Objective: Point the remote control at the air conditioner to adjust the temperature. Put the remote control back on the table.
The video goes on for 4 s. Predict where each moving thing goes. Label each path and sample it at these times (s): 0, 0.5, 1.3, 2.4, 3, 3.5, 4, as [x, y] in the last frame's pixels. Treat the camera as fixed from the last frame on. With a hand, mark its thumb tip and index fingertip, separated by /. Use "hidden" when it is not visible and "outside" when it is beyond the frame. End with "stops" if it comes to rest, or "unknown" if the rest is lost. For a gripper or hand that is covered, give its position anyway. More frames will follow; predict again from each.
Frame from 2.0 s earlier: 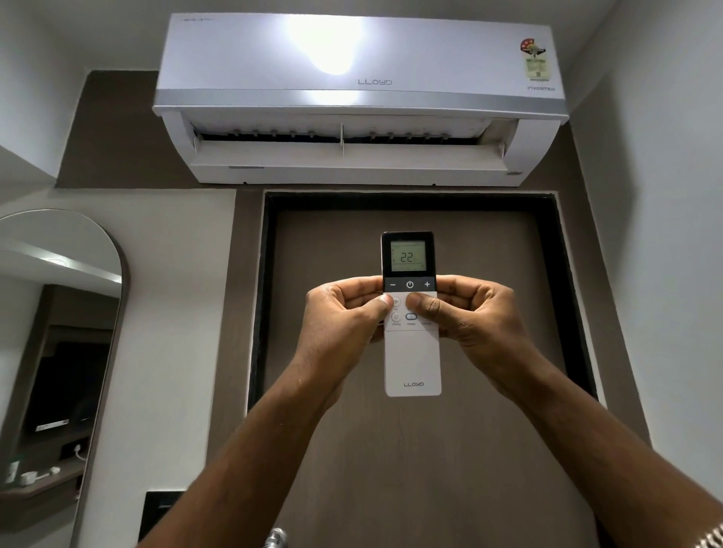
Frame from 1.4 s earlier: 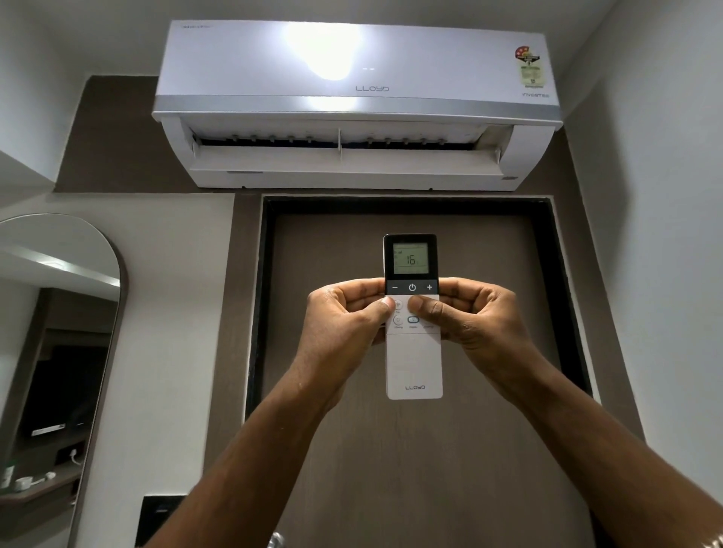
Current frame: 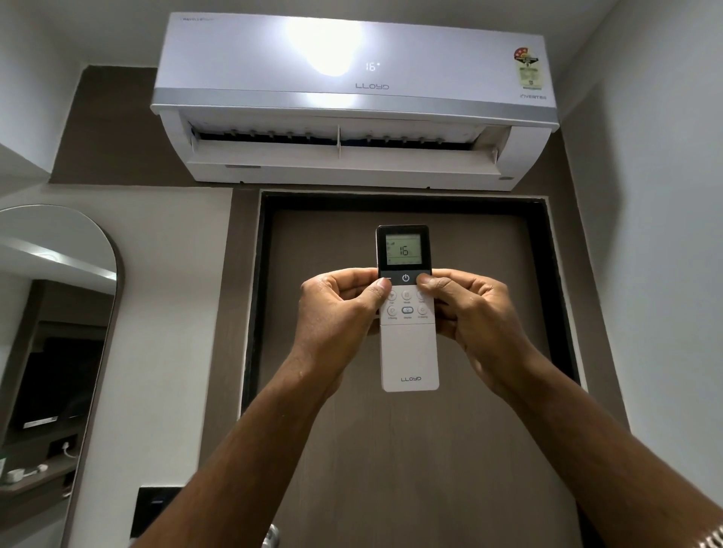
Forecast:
white and black remote control: [407, 308] [406, 308] [409, 310] [401, 309] [430, 345] outside outside
left hand: [387, 279]/[390, 277] [387, 279]/[390, 277] [388, 280]/[394, 278] [384, 279]/[387, 275] [410, 317]/[411, 314] outside outside
right hand: [427, 278]/[410, 278] [425, 277]/[411, 278] [428, 279]/[414, 278] [420, 278]/[406, 280] [447, 319]/[434, 322] outside unknown

